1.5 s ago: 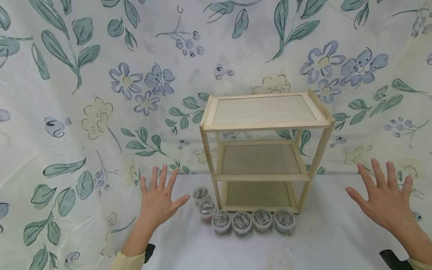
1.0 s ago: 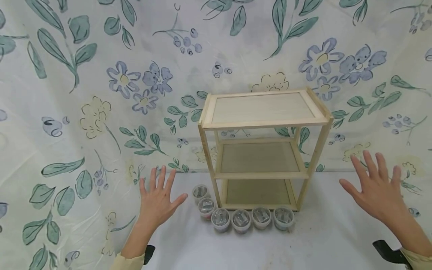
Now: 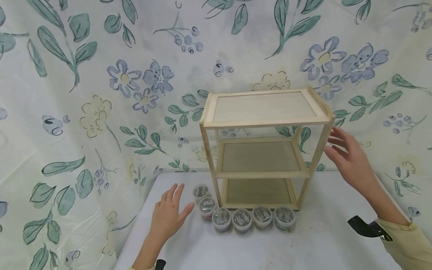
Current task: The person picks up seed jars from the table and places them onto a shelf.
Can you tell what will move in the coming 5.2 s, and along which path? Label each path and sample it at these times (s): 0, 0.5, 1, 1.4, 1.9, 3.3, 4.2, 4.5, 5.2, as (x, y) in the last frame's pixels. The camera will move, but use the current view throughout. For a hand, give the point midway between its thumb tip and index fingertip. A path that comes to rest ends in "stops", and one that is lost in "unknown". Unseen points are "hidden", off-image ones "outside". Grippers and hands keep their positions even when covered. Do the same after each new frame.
left hand: (178, 192) (180, 202) (186, 203) (195, 207) (205, 217) (212, 216) stops
right hand: (313, 137) (310, 131) (308, 127) (305, 129) stops

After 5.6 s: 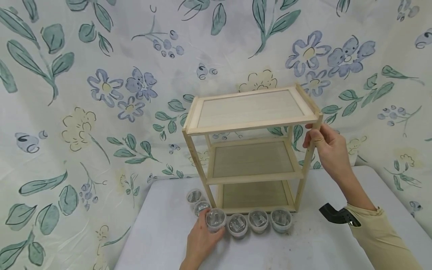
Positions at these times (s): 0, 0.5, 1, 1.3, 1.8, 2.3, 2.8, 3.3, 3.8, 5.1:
clear seed jar with purple label: (215, 220) (216, 217) (220, 213) (224, 209) (227, 205) (232, 200) (234, 191) (238, 181) (242, 177) (247, 125)
left hand: (206, 218) (207, 214) (211, 209) (214, 206) (218, 202) (224, 196) (226, 188) (229, 179) (232, 174) (237, 119)

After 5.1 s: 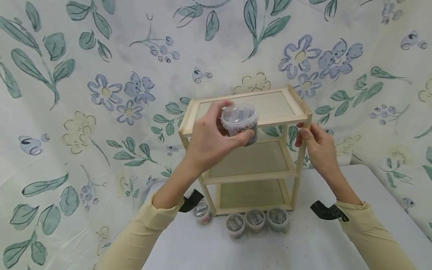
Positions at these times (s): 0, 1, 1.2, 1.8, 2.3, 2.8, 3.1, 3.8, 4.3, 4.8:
clear seed jar with purple label: (240, 124) (256, 90) (262, 86) (271, 87) (277, 93) stops
left hand: (231, 120) (246, 83) (252, 78) (260, 81) (265, 87) (266, 89) (266, 89) (266, 89) (263, 88) (254, 89)

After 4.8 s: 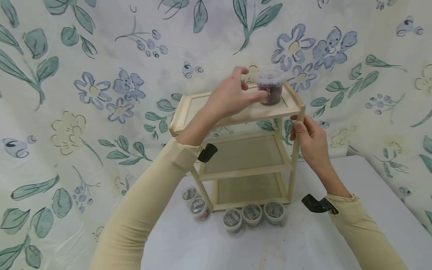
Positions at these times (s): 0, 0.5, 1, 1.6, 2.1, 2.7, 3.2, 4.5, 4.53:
left hand: (246, 83) (240, 90) (237, 96) (233, 118) (227, 141) (229, 156) (228, 166) (219, 195) (219, 196)

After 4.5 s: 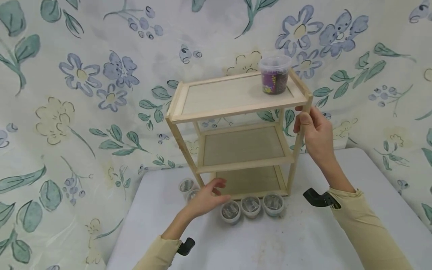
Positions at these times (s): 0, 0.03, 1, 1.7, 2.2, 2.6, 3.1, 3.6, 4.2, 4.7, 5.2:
clear seed jar with purple and red label: (230, 212) (230, 212) (230, 211) (229, 211) (229, 212) (229, 212) (226, 209) (230, 207) (226, 198) (227, 192) (228, 186)
left hand: (218, 188) (218, 188) (221, 205) (223, 209) (222, 209) (222, 210) (219, 206) (224, 205) (222, 196) (223, 188) (223, 183)

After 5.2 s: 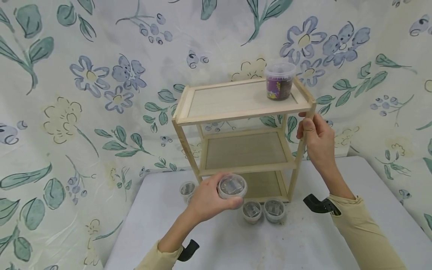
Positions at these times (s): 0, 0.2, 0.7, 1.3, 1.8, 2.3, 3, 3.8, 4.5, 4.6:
clear seed jar with purple and red label: (232, 189) (232, 189) (230, 180) (222, 154) (206, 117) (204, 89) (215, 89) stops
left hand: (227, 186) (227, 185) (225, 177) (216, 148) (199, 109) (195, 81) (204, 80) (207, 84) (204, 85) (203, 85)

